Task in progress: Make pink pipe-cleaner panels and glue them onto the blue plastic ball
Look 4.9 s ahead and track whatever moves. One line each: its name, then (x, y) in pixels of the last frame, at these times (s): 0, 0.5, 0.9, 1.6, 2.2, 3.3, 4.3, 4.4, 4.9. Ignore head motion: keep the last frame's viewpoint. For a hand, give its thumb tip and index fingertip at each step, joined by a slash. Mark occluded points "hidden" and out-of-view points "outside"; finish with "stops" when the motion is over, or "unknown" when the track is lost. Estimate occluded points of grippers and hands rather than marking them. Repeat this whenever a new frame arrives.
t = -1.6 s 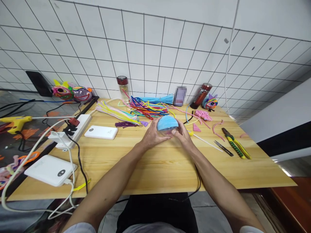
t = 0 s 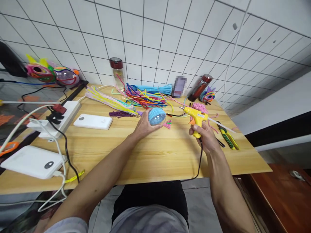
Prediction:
yellow hot glue gun: (196, 118) (171, 115) (176, 115) (178, 114) (181, 113) (182, 112) (185, 112) (185, 112) (182, 113)
left hand: (161, 126)/(152, 109) (161, 126)/(153, 109) (162, 125)/(152, 109) (160, 121)/(151, 108) (159, 122)/(151, 108) (159, 118)/(152, 110) unknown
right hand: (192, 125)/(192, 124) (173, 123)/(172, 123) (177, 123)/(176, 127) (179, 121)/(176, 121) (178, 117)/(174, 116) (177, 115)/(172, 115) (181, 114)/(176, 114) (181, 114)/(176, 115) (177, 116)/(173, 115)

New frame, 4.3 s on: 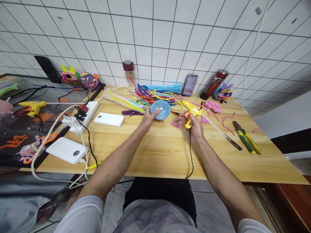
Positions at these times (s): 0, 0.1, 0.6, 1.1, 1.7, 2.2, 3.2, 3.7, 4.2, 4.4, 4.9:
clear plastic ball with blue pipe cleaners: (163, 113) (163, 113) (165, 116) (165, 116) (165, 116) (166, 112) (168, 119) (167, 118) (168, 117) (167, 116) (166, 115)
yellow hot glue gun: (191, 111) (192, 111) (188, 111) (186, 112) (185, 111) (202, 108) (193, 109) (179, 108) (181, 110) (178, 114) (181, 117)
right hand: (189, 112)/(185, 113) (189, 112)/(185, 113) (186, 115)/(182, 114) (183, 117)/(181, 115) (183, 117)/(181, 116) (194, 113)/(191, 112) (189, 115)/(187, 114) (179, 117)/(176, 114) (182, 117)/(179, 114) (183, 120)/(181, 119) (189, 123)/(187, 122)

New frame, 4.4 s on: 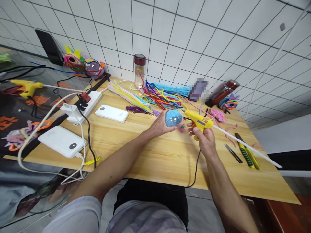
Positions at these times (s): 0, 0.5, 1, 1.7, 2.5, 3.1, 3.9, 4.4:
yellow hot glue gun: (199, 120) (198, 124) (208, 129) (212, 131) stops
right hand: (193, 126)/(190, 124) (198, 130)/(195, 128) (200, 129)/(200, 130) (198, 139)/(197, 132) (173, 128)/(174, 115) (173, 135)/(173, 120) (175, 134)/(174, 136) (186, 126)/(186, 129)

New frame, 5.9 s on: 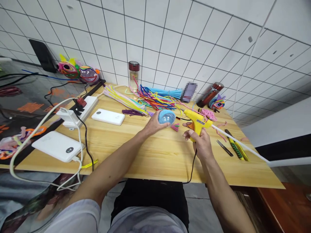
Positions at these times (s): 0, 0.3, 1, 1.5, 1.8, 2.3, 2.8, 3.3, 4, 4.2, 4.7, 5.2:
yellow hot glue gun: (197, 121) (187, 120) (190, 118) (196, 119) (194, 120) (195, 118) (189, 115) (191, 115) (196, 116) (194, 116) (190, 117) (188, 117)
right hand: (189, 130)/(188, 125) (183, 127)/(181, 123) (182, 125)/(177, 121) (187, 126)/(183, 123) (188, 127)/(183, 126) (193, 125)/(189, 127) (190, 121)/(194, 130) (189, 122)/(188, 128) (191, 123)/(188, 127) (191, 123)/(188, 127) (189, 123)/(188, 128) (188, 123)/(187, 128)

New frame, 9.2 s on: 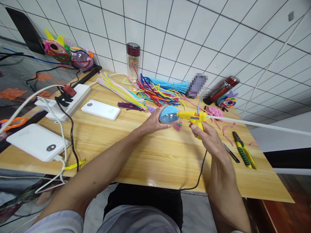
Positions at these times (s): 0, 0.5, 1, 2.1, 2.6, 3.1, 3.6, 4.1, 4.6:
yellow hot glue gun: (193, 118) (194, 118) (194, 118) (194, 118) (195, 117) (194, 118) (194, 118) (194, 118) (208, 116)
right hand: (191, 124)/(194, 132) (190, 124)/(195, 132) (190, 124)/(196, 133) (190, 124)/(196, 133) (191, 124)/(197, 133) (190, 124)/(197, 134) (190, 124)/(197, 134) (191, 125)/(196, 133) (201, 124)/(198, 129)

